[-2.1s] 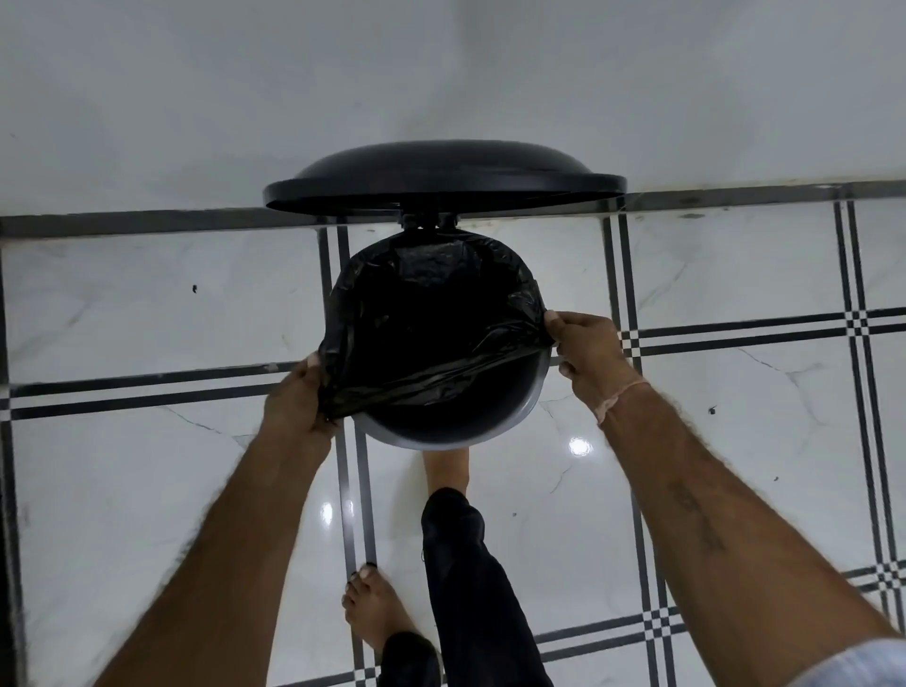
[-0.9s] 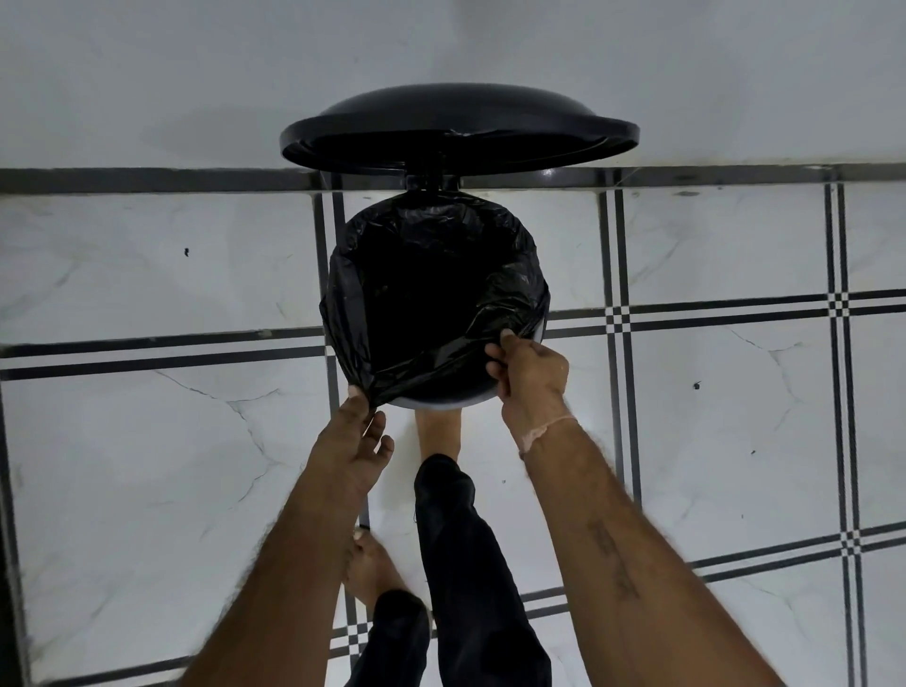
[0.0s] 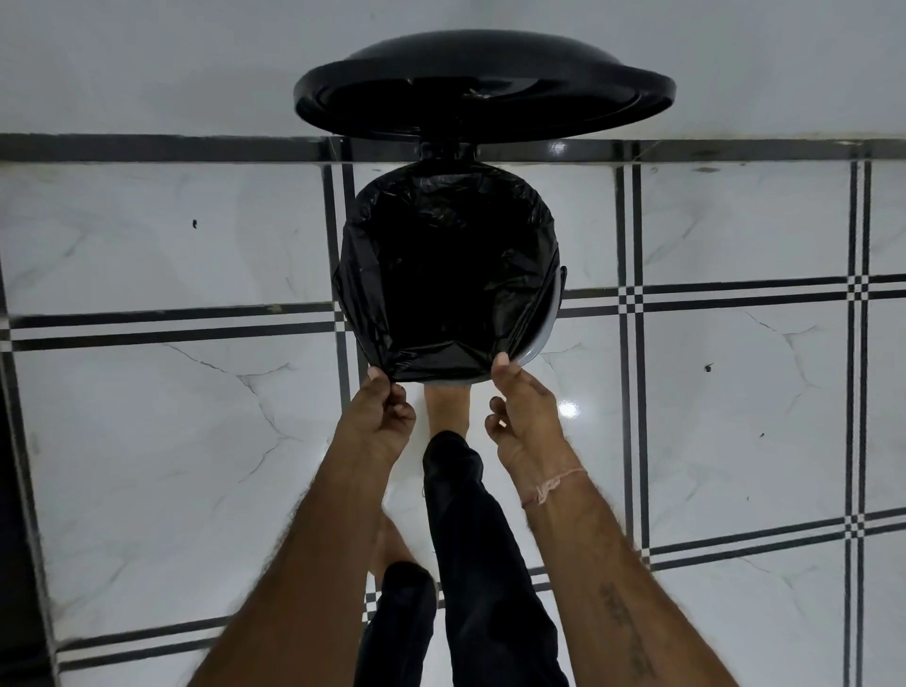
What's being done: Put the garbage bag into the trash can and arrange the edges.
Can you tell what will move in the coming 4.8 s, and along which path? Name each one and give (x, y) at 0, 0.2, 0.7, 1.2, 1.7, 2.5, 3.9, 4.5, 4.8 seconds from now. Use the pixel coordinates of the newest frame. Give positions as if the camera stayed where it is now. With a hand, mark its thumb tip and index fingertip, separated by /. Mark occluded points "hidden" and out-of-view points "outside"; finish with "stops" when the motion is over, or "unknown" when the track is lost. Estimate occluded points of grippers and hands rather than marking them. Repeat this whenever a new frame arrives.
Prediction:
left hand: (387, 368)/(390, 366) (389, 369)/(392, 370) (405, 371)/(400, 364) (375, 346)/(394, 349) (371, 340)/(384, 350) (371, 340)/(382, 344) (339, 241)/(352, 264) (347, 198)/(358, 227) (354, 237)/(346, 214)
right hand: (491, 358)/(491, 369) (492, 371)/(484, 373) (498, 377)/(495, 373) (498, 370)/(502, 365) (524, 322)/(539, 322) (540, 330)/(529, 338) (548, 228)/(536, 250) (533, 189)/(529, 203) (486, 224)/(495, 206)

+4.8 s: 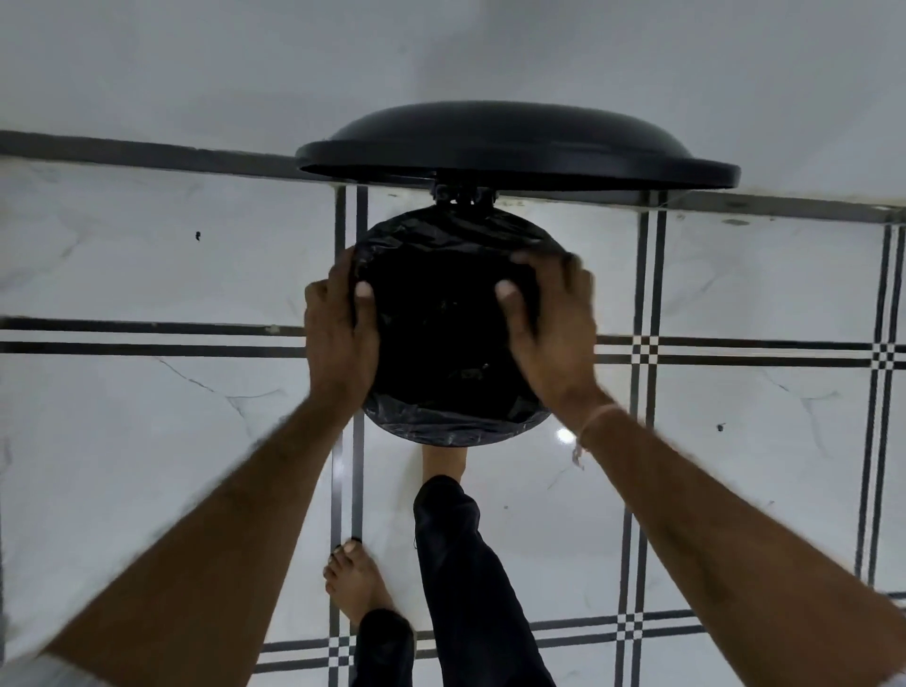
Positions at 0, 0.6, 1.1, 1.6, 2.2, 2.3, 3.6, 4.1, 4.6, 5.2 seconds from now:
black garbage bag: (453, 323) (473, 317) (470, 318) (468, 316) (465, 323) stops
left hand: (360, 282)/(354, 254) (344, 287)/(342, 254) (341, 287)/(345, 257) (341, 287)/(345, 259) (347, 284)/(346, 256) (358, 290)/(345, 259) (355, 251)/(364, 242) (401, 211)/(402, 225) (398, 199)/(399, 233) (371, 221)/(382, 254)
right hand: (504, 283)/(516, 262) (413, 309)/(421, 300) (406, 354)/(411, 349) (447, 323)/(458, 323) (415, 352)/(418, 355) (400, 372)/(409, 372) (467, 286)/(467, 276) (521, 222)/(522, 246) (519, 222)/(507, 229) (519, 216)/(531, 245)

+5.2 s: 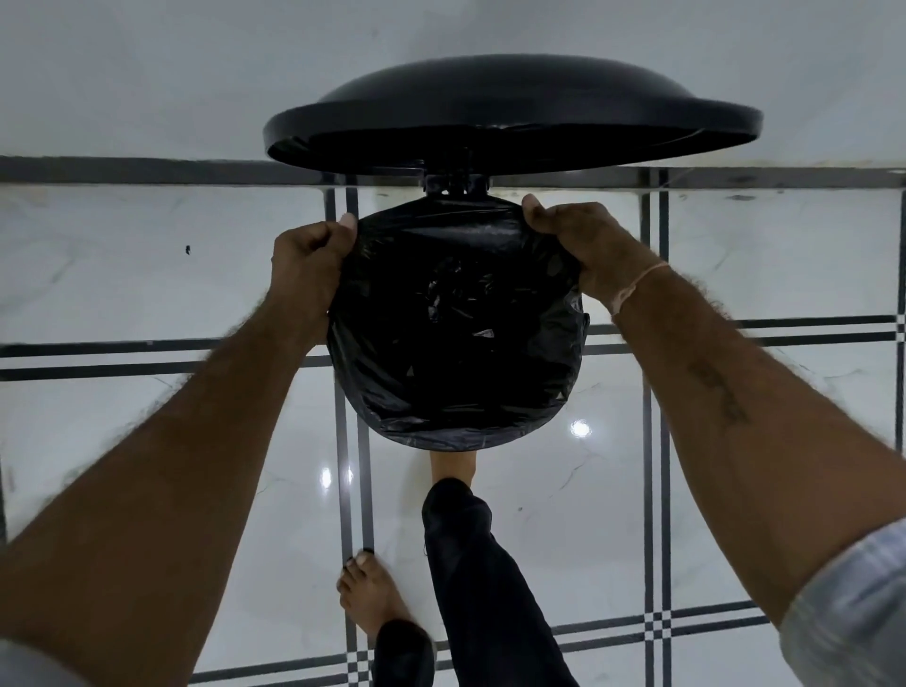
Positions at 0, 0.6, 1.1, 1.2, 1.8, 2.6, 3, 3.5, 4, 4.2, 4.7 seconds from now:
left hand: (355, 217)/(370, 252) (329, 252)/(345, 292) (357, 273)/(348, 280) (364, 279)/(349, 278) (345, 256)/(349, 276) (339, 256)/(359, 285) (321, 292)/(338, 314) (325, 337)/(348, 350) (330, 372)/(360, 373) (330, 380)/(366, 376) (385, 419)/(418, 419)
right hand: (512, 202)/(527, 232) (564, 236)/(541, 271) (545, 214)/(545, 238) (522, 212)/(539, 232) (437, 273)/(441, 279) (553, 238)/(545, 252) (565, 278)/(547, 294) (580, 328)/(551, 338) (563, 383)/(540, 380) (562, 392)/(533, 390) (523, 416)/(490, 411)

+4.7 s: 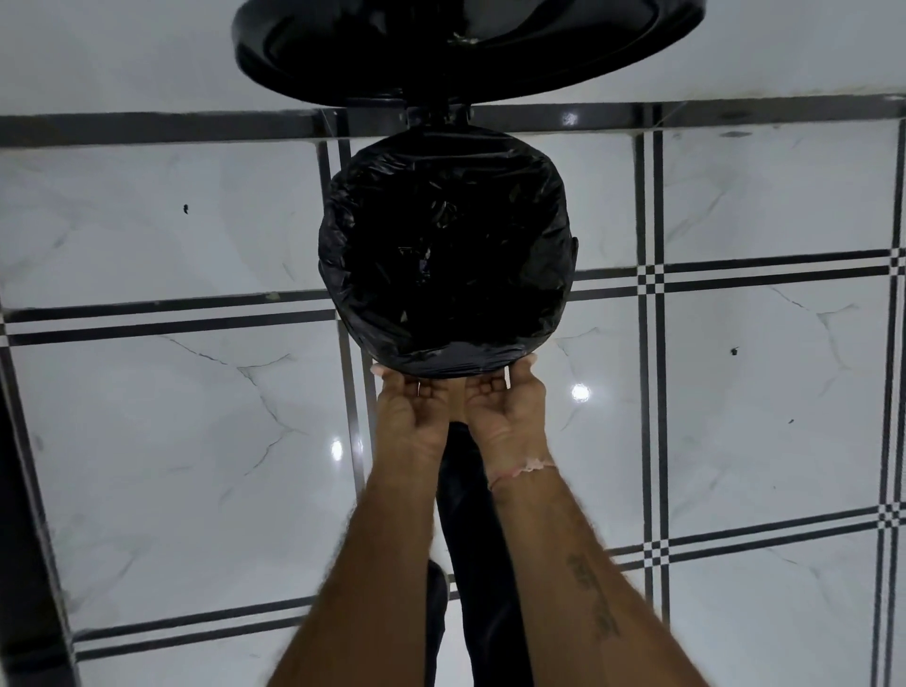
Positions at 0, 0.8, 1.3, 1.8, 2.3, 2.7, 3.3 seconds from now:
black garbage bag: (446, 252) (449, 251) (449, 252) (450, 254) (464, 277) (464, 277) hidden
round black trash can lid: (467, 37) (467, 37) (467, 37) (467, 37) (467, 37) (464, 126) (452, 259)
left hand: (390, 349)/(421, 346) (403, 353)/(424, 340) (336, 305)/(373, 310) (348, 334)/(378, 328) outside/(254, 53) (350, 93)/(330, 114) (423, 343)/(337, 295)
right hand: (521, 344)/(489, 342) (511, 352)/(478, 344) (582, 303)/(546, 299) (563, 324)/(527, 325) outside/(692, 52) (628, 58)/(602, 113) (521, 312)/(570, 278)

